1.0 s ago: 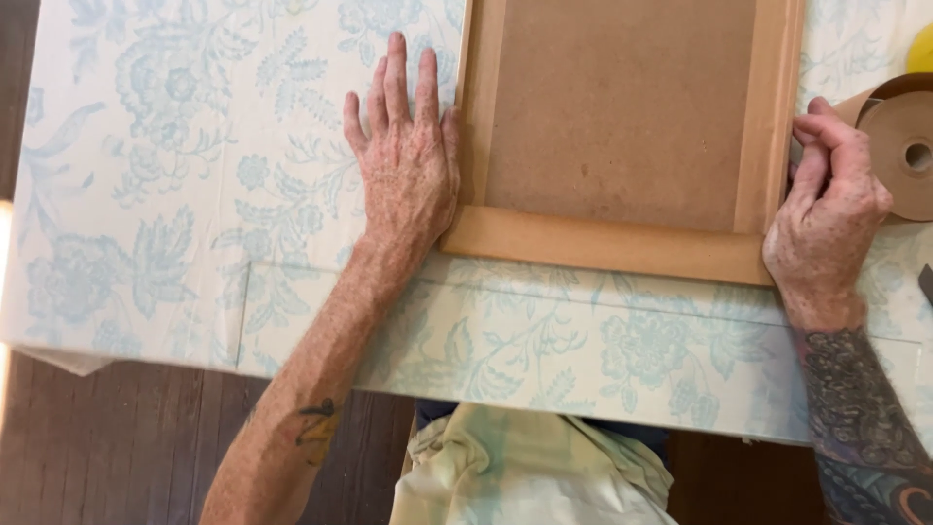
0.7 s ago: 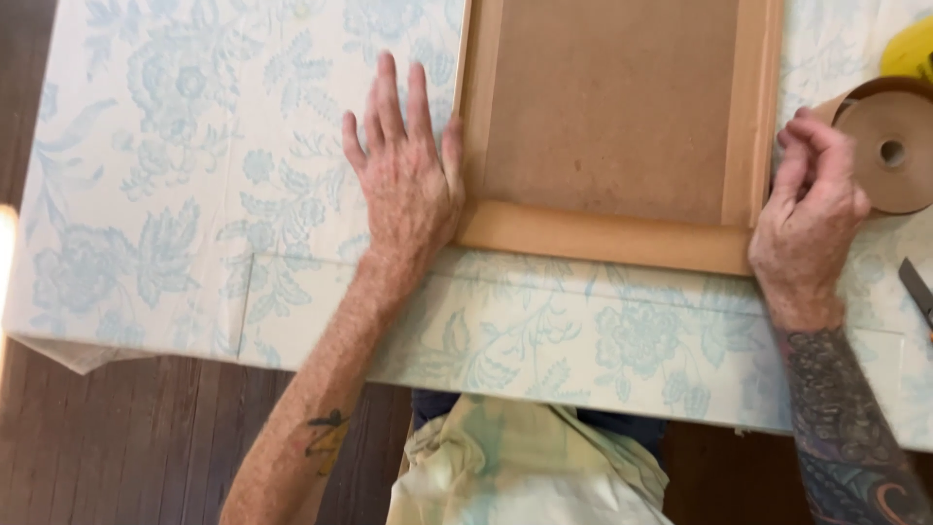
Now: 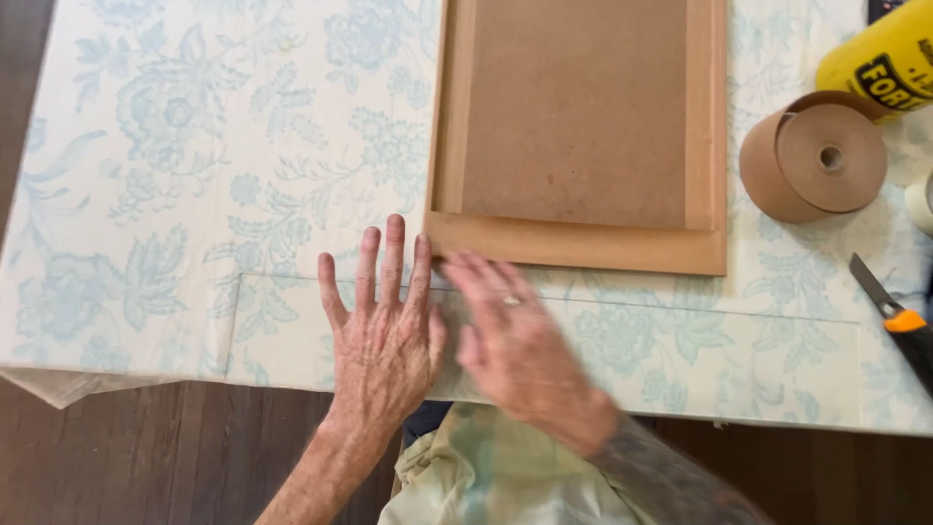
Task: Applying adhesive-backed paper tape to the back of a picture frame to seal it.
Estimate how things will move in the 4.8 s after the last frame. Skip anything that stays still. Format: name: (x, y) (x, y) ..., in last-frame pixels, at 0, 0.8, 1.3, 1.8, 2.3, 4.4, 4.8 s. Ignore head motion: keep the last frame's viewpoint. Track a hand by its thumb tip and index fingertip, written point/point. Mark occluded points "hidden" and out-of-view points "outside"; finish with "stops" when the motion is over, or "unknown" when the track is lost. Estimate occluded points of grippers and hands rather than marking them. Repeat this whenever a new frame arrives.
orange and black utility knife: (907, 330) (907, 330) (907, 330) (907, 330) (907, 330) (907, 330) outside
left hand: (434, 304)/(422, 234) (427, 306)/(422, 234) (423, 279)/(415, 226) (441, 127)/(409, 78) (424, 126)/(398, 80) outside/(863, 448) (732, 522)/(761, 506)
right hand: (465, 326)/(454, 265) (596, 335)/(612, 263) (805, 264)/(826, 226) (739, 156)/(732, 122) (735, 152)/(725, 122) (774, 412)/(887, 296) outside

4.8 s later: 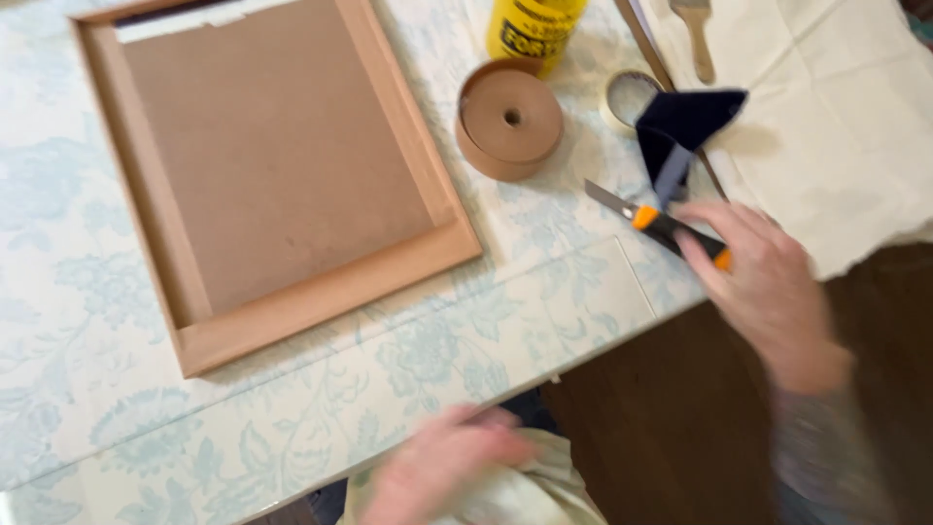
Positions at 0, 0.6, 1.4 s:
orange and black utility knife: (663, 229) (679, 241) (226, 450)
left hand: (516, 475)/(543, 444) (144, 410)/(137, 380) (137, 366)/(134, 341)
right hand: (677, 244)/(675, 211) (682, 275)/(663, 266) (181, 470)/(185, 448)

